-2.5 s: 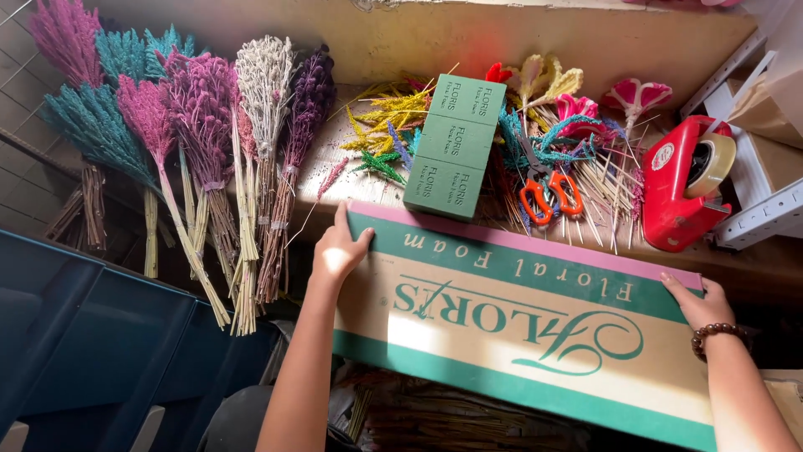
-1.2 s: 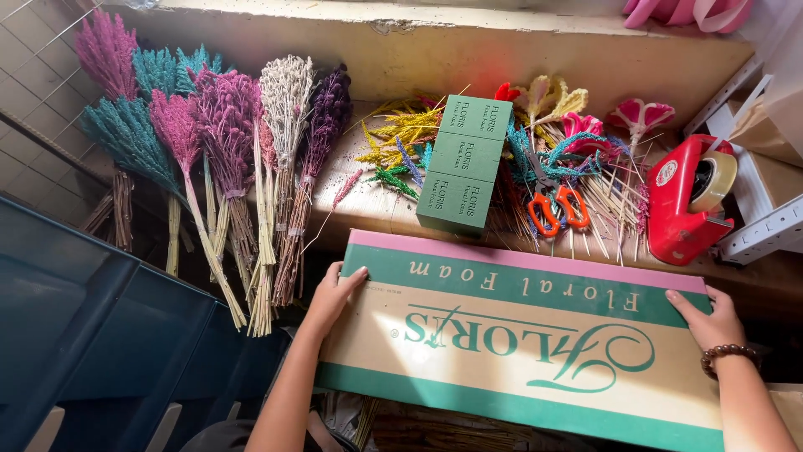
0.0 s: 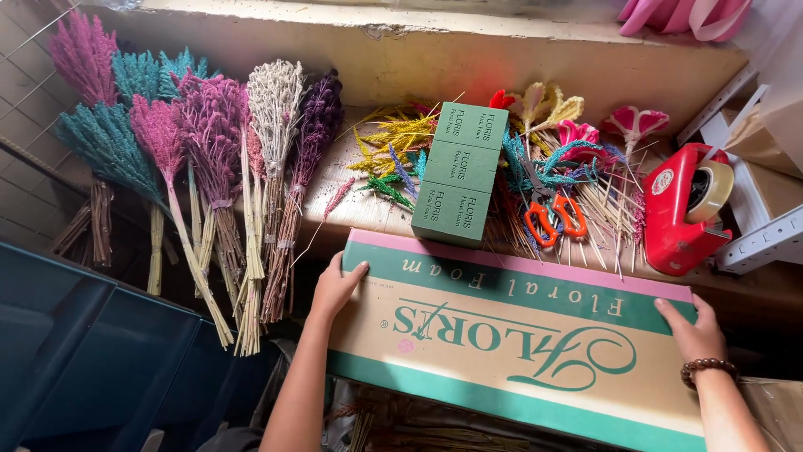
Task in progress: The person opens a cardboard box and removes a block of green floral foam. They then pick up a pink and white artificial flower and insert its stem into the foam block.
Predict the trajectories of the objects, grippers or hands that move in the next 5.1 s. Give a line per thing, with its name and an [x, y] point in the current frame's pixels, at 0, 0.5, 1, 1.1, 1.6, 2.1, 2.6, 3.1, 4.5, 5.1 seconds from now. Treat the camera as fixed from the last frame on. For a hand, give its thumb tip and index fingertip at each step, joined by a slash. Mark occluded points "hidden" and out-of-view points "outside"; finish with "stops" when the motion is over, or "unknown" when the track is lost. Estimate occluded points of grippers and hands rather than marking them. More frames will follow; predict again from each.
Floris cardboard box: [517, 339] [518, 337] [515, 334] [516, 333] [518, 335] [520, 337] [508, 332] stops
left hand: [365, 264]/[350, 253] [380, 264]/[369, 239] [397, 271]/[374, 232] [397, 272]/[374, 233] [415, 271]/[375, 231] [415, 273]/[374, 230] [430, 285]/[391, 247] [469, 404]/[482, 342] [455, 396]/[478, 335] [459, 399]/[484, 333]
right hand: [660, 301]/[690, 297] [645, 301]/[697, 292] [642, 303]/[677, 276] [644, 302]/[663, 285] [644, 295]/[662, 284] [560, 419]/[581, 341] [556, 431]/[574, 343] [553, 430]/[572, 340] [558, 426]/[572, 332] [559, 425]/[569, 335]

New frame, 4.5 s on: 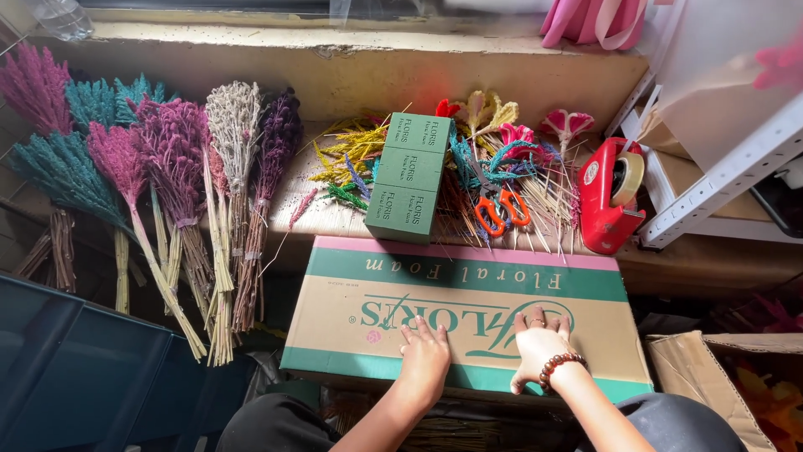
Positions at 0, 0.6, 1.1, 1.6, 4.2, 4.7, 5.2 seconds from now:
right hand: [513, 397]/[520, 313] [512, 396]/[517, 315] [482, 379]/[488, 329] [488, 386]/[471, 328] [485, 382]/[468, 343] [452, 371]/[466, 335] [473, 380]/[467, 335]

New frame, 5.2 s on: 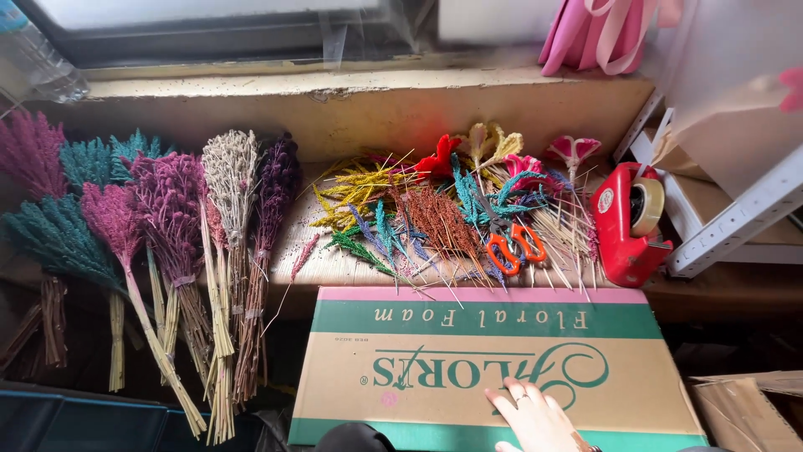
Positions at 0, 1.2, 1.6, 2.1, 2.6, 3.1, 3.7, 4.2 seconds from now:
pink and white artificial flower: [573, 151] [573, 151] [573, 151] [573, 151] [578, 157] [579, 158] [612, 142] [546, 65]
right hand: [501, 446]/[490, 392] [516, 395]/[526, 334] [546, 289]/[542, 278] [590, 217]/[591, 216] [587, 247]/[589, 247] [585, 266]/[600, 259] [658, 261]/[655, 260] [593, 305]/[580, 299]

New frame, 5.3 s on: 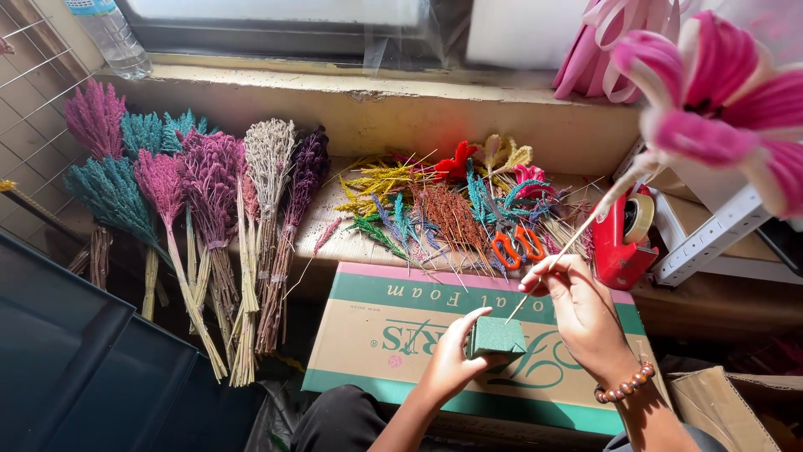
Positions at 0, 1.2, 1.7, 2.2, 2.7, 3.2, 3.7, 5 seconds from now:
small green foam block: [498, 339] [498, 340] [486, 340] [497, 341] [495, 343] [496, 344] [502, 350] [499, 381]
pink and white artificial flower: [715, 110] [660, 148] [545, 228] [576, 243] [563, 255] [562, 264] [614, 224] [666, 252]
left hand: [503, 358]/[491, 309] [505, 358]/[493, 310] [500, 360]/[489, 311] [502, 359]/[491, 310] [502, 360]/[491, 311] [504, 362]/[489, 310] [516, 378]/[493, 330] [494, 400]/[505, 359]
right hand: [548, 276]/[534, 276] [534, 295]/[522, 296] [505, 328]/[496, 334] [529, 292]/[525, 290] [518, 298]/[519, 287] [517, 302]/[515, 293] [531, 300]/[528, 292] [547, 327]/[542, 325]

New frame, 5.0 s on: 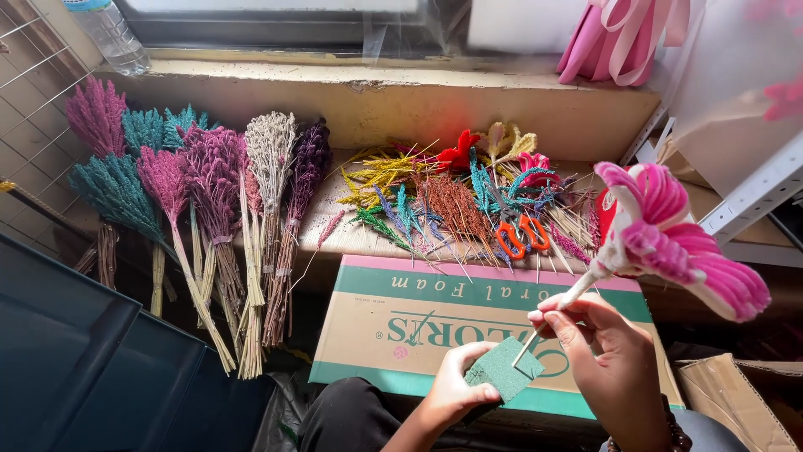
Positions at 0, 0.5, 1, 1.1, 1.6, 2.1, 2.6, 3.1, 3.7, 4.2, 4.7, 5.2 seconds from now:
small green foam block: [502, 372] [493, 364] [506, 377] [505, 381] [493, 360] [472, 333] [484, 337] [479, 341] [475, 346] [448, 325] [409, 305] [401, 300]
pink and white artificial flower: [671, 241] [585, 264] [586, 292] [579, 316] [522, 243] [407, 233] [425, 254] [513, 360] [431, 271] [442, 245] [357, 226] [337, 229]
left hand: [497, 391]/[509, 350] [485, 382]/[500, 340] [493, 393]/[512, 356] [494, 392]/[517, 357] [491, 348]/[476, 318] [451, 316]/[443, 306] [472, 340]/[453, 309] [496, 365]/[466, 332] [472, 347]/[449, 322] [453, 318]/[432, 297] [397, 289]/[383, 281] [385, 284]/[376, 279]
right hand: [550, 318]/[545, 316] [521, 338]/[516, 315] [534, 343]/[535, 327] [529, 355]/[532, 340] [557, 344]/[553, 320] [509, 380]/[499, 385] [508, 369]/[512, 390] [520, 383]/[516, 387] [498, 380]/[500, 399] [540, 346]/[537, 328] [531, 271]/[525, 265] [440, 251]/[437, 249]

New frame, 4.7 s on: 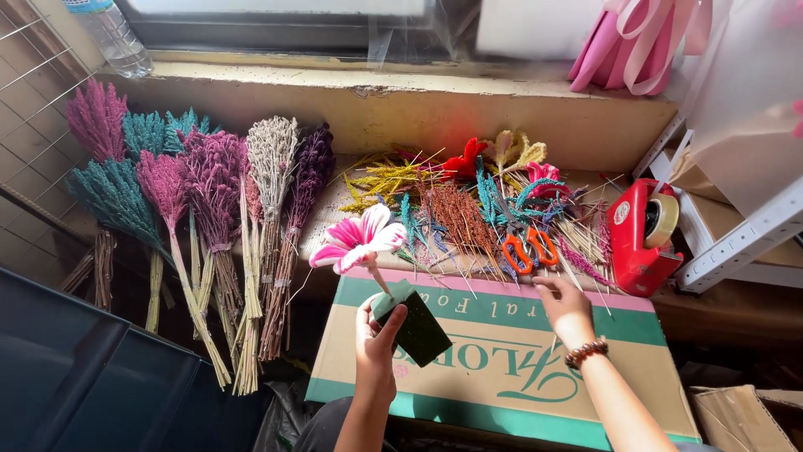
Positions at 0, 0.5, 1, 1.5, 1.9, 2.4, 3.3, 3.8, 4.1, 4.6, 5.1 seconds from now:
small green foam block: [413, 325] [405, 319] [404, 319] [415, 324] [415, 323] [416, 328] [536, 340] [557, 332] [561, 327] [573, 311] [576, 312]
pink and white artificial flower: [360, 241] [340, 243] [343, 241] [354, 238] [356, 237] [354, 241] [530, 247] [550, 229] [555, 225] [567, 215] [571, 213]
bright pink dried grass bunch: [173, 229] [173, 229] [173, 229] [173, 229] [173, 229] [173, 229] [173, 229] [176, 229] [161, 220] [107, 195] [139, 186]
green dried sprigs: [382, 241] [382, 241] [382, 241] [391, 250] [398, 255] [441, 255] stops
left hand: [400, 309]/[386, 298] [388, 304]/[379, 296] [390, 301]/[381, 294] [398, 302]/[388, 296] [397, 302]/[389, 295] [398, 306]/[386, 300] [238, 291]/[224, 284] [202, 310]/[192, 307] [175, 302]/[182, 297] [188, 303]/[189, 302] [179, 288]/[168, 287]
right hand: [542, 288]/[535, 281] [446, 263]/[443, 261] [439, 260]/[439, 263] [432, 257]/[439, 257] [440, 265]/[442, 269] [468, 290]/[468, 292] [536, 342]/[554, 356] [559, 334]/[564, 338] [563, 329]/[577, 339] [576, 312]/[581, 316] [580, 313]/[587, 318]

